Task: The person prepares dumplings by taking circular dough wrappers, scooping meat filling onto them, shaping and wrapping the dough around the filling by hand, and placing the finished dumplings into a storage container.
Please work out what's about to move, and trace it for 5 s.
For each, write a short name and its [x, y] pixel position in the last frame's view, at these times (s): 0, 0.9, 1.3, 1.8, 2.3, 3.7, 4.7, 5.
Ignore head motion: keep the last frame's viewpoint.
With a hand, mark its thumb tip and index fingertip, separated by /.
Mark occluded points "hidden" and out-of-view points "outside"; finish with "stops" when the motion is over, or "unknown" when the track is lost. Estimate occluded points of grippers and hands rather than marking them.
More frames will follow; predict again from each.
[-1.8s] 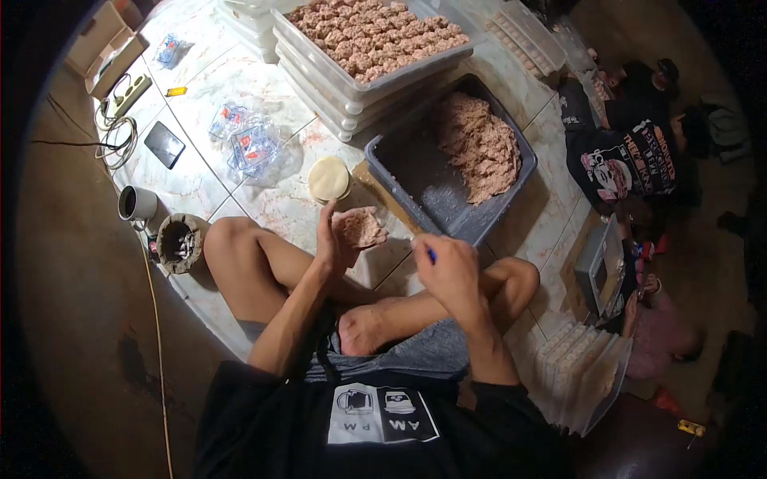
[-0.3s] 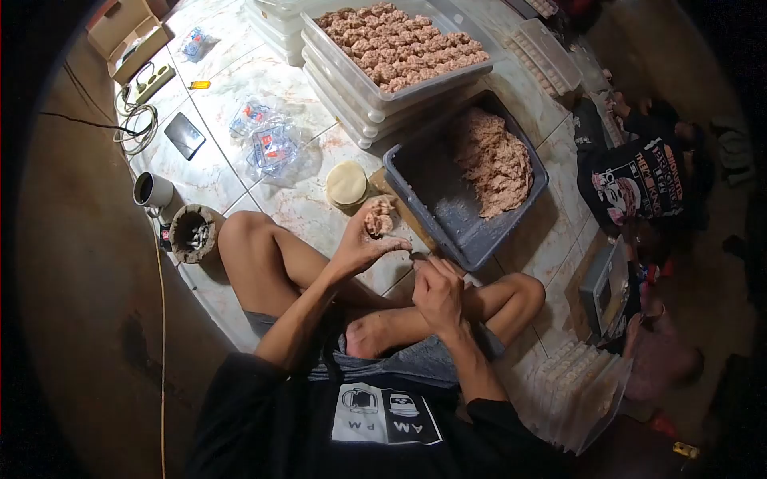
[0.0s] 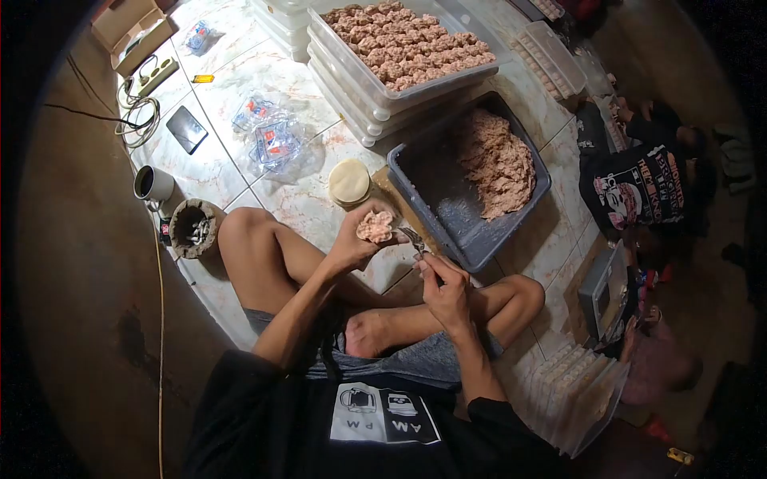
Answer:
metal fork with blue handle: [418, 245] [408, 261] [419, 256] [408, 256] [410, 258] [413, 272] hidden hidden
meat dumpling in round wrapper: [375, 226] [386, 235] [391, 237] [390, 233] [398, 235] [397, 248] [377, 225] [373, 225]
left hand: [402, 242]/[389, 222] [413, 252]/[395, 239] [399, 257]/[397, 248] [407, 248]/[396, 238] [398, 242]/[390, 230] [405, 258]/[398, 249] [390, 242]/[381, 226] [371, 238]/[374, 216]
right hand: [425, 266]/[421, 255] [413, 274]/[412, 268] [429, 267]/[432, 265] [425, 262]/[427, 267] [417, 266]/[420, 268] [425, 272]/[430, 277] [475, 202]/[482, 194] [462, 218]/[464, 216]

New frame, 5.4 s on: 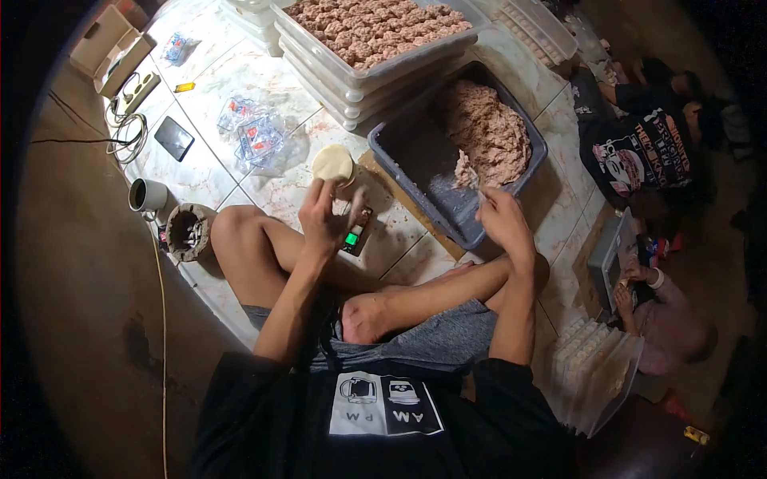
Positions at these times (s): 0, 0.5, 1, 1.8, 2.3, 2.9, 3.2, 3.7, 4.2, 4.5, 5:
metal fork with blue handle: [478, 189] [492, 209] [383, 232] [389, 236] [392, 231] [422, 212] [439, 201] [462, 188] [373, 231] [369, 229] [412, 211]
meat dumpling in round wrapper: hidden [318, 156] [356, 213] [348, 211] [359, 208] [343, 199] [354, 200] [339, 199] [334, 205] [346, 213] [380, 239]
left hand: [359, 197]/[349, 179] [304, 150]/[307, 148] [324, 185]/[368, 191] [308, 184]/[360, 193] [312, 185]/[364, 175] [323, 177]/[365, 169] [333, 177]/[373, 168] [316, 176]/[358, 166] [286, 187]/[349, 180] [299, 183]/[363, 191] [336, 184]/[390, 201]
right hand: [486, 203]/[482, 188] [497, 224]/[490, 213] [394, 234]/[399, 242] [392, 235]/[400, 244] [399, 232]/[405, 241] [472, 190]/[474, 188] [474, 188]/[473, 191] [469, 199]/[466, 195] [377, 242]/[387, 251] [376, 237]/[385, 247] [401, 222]/[409, 227]

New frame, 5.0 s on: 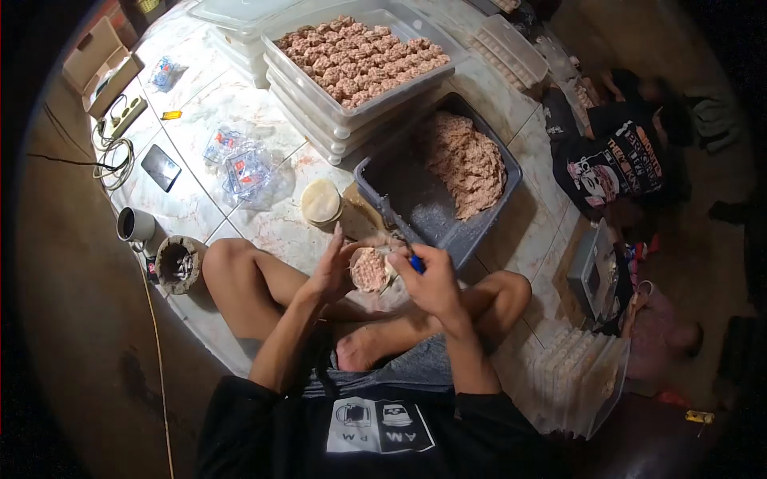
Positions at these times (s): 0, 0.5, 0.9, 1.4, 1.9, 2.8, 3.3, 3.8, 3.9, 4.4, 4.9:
metal fork with blue handle: [400, 243] [382, 271] [387, 269] [400, 262] [385, 280] [394, 266] [381, 264] [445, 219] [437, 218] [423, 217] [423, 217]
meat dumpling in round wrapper: [370, 271] [361, 246] [355, 244] [353, 248] [362, 251] [364, 250] [362, 252] [328, 243] [334, 246] [307, 229] [301, 225]
left hand: [326, 218]/[377, 233] [380, 253]/[370, 247] [387, 262]/[369, 242] [382, 261]/[370, 237] [391, 269]/[367, 257] [378, 259]/[364, 257] [381, 260]/[374, 246] [359, 241]/[336, 248] [358, 236]/[336, 250] [335, 219]/[323, 232] [323, 217]/[314, 227]
right hand: [391, 254]/[397, 258] [390, 271]/[382, 270] [392, 280]/[389, 272] [403, 276]/[401, 270] [388, 288]/[387, 283] [400, 269]/[408, 275] [385, 267]/[392, 274] [450, 222]/[453, 224] [445, 215]/[448, 211] [339, 257]/[332, 247] [429, 97]/[428, 69]

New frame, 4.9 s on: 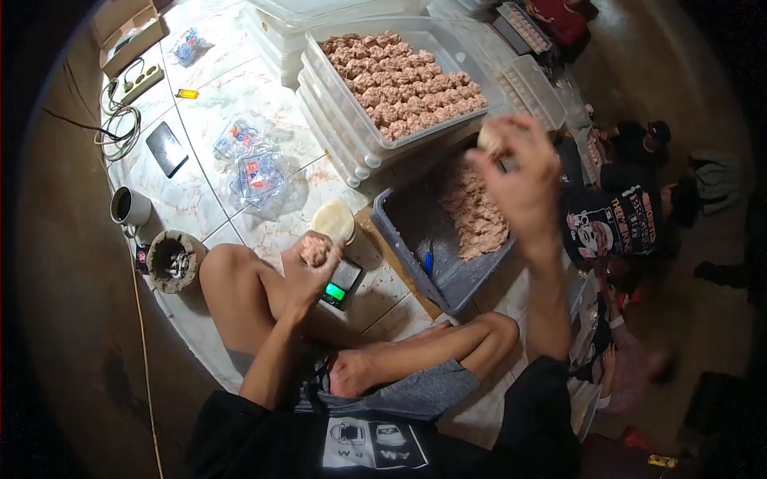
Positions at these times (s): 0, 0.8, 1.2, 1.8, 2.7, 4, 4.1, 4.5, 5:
meat dumpling in round wrapper: [314, 249] [338, 262] [349, 259] [346, 267] [342, 277] [461, 51] [453, 47] [428, 58] hidden
meat dumpling in round wrapper: hidden hidden hidden hidden [300, 216] [284, 226] [282, 225] [284, 223] [293, 230]
left hand: [339, 244]/[328, 253] [363, 260]/[348, 256] [370, 278]/[352, 226] [319, 221]/[317, 221] [288, 207]/[293, 209] [267, 214]/[278, 207] [267, 214]/[276, 207] [265, 213]/[277, 207] [275, 220]/[286, 212]
right hand: [481, 155]/[488, 128] [425, 40]/[431, 35] [374, 289]/[363, 229] [364, 279]/[358, 264] [339, 281]/[343, 261] [450, 38]/[459, 41] [437, 21]/[445, 35] [410, 37]/[423, 45] [452, 204]/[463, 184]

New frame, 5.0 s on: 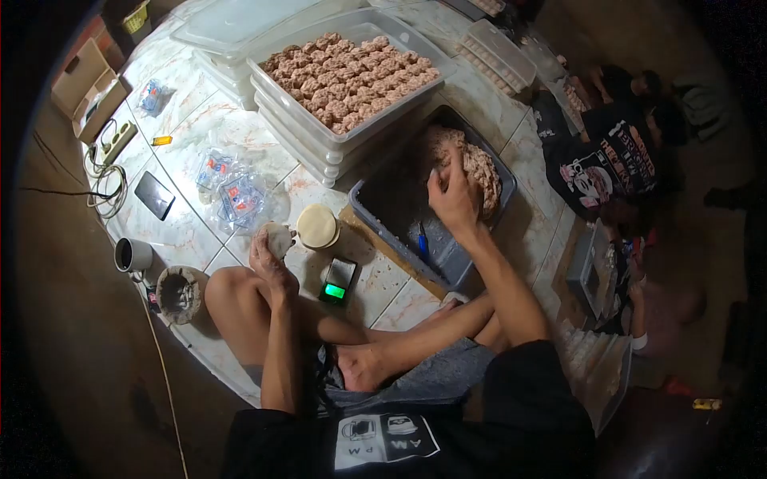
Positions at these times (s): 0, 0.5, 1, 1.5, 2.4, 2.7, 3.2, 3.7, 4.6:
metal fork with blue handle: [422, 236] [423, 241] [424, 248] [426, 258] [413, 255] [409, 254] [360, 282] [351, 280] [387, 236]
meat dumpling in round wrapper: [278, 241] [275, 250] [328, 256] [345, 255] [339, 261] [329, 254] [334, 262] [332, 261] [361, 266]
left hand: [259, 235]/[270, 226] [255, 249]/[270, 234] [306, 247]/[330, 233] [343, 249]/[350, 232] [320, 240]/[349, 241] [303, 238]/[337, 231] [295, 241]/[344, 236] [291, 243]/[337, 239] [373, 278]/[369, 263]
right hand: [424, 181]/[431, 158] [447, 200]/[447, 199] [435, 207]/[434, 210] [438, 265]/[434, 259] [444, 225]/[443, 223] [429, 264]/[417, 247] [373, 291]/[366, 277] [367, 294]/[359, 280] [394, 252]/[393, 256]

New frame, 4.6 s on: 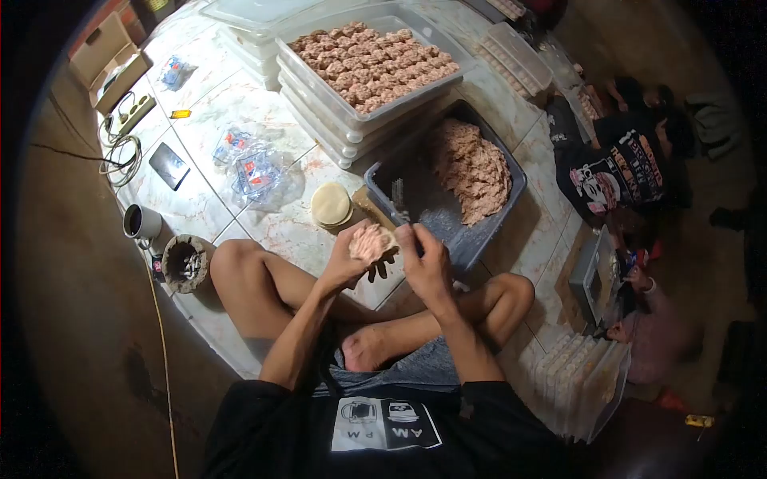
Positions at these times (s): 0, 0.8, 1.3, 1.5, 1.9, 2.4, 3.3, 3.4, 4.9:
metal fork with blue handle: [401, 213] [393, 274] [394, 273] [418, 258] [414, 262] [420, 274] [444, 261] [471, 259] [423, 262]
meat dumpling in round wrapper: [373, 243] [366, 247] [372, 259] [372, 246] [364, 245] [364, 246] [365, 253] [364, 250] [389, 261]
left hand: [384, 256]/[381, 241] [395, 266]/[378, 249] [394, 270]/[384, 255] [394, 260]/[374, 249] [395, 262]/[374, 252] [391, 259]/[380, 249] [395, 263]/[376, 252] [395, 262]/[378, 251] [397, 277]/[390, 259]
right hand: [407, 230]/[406, 235] [402, 281]/[399, 279] [402, 284]/[400, 278] [418, 274]/[417, 269] [413, 275]/[413, 269] [416, 272]/[418, 274] [452, 283]/[453, 271] [477, 282]/[475, 268] [429, 269]/[432, 268]

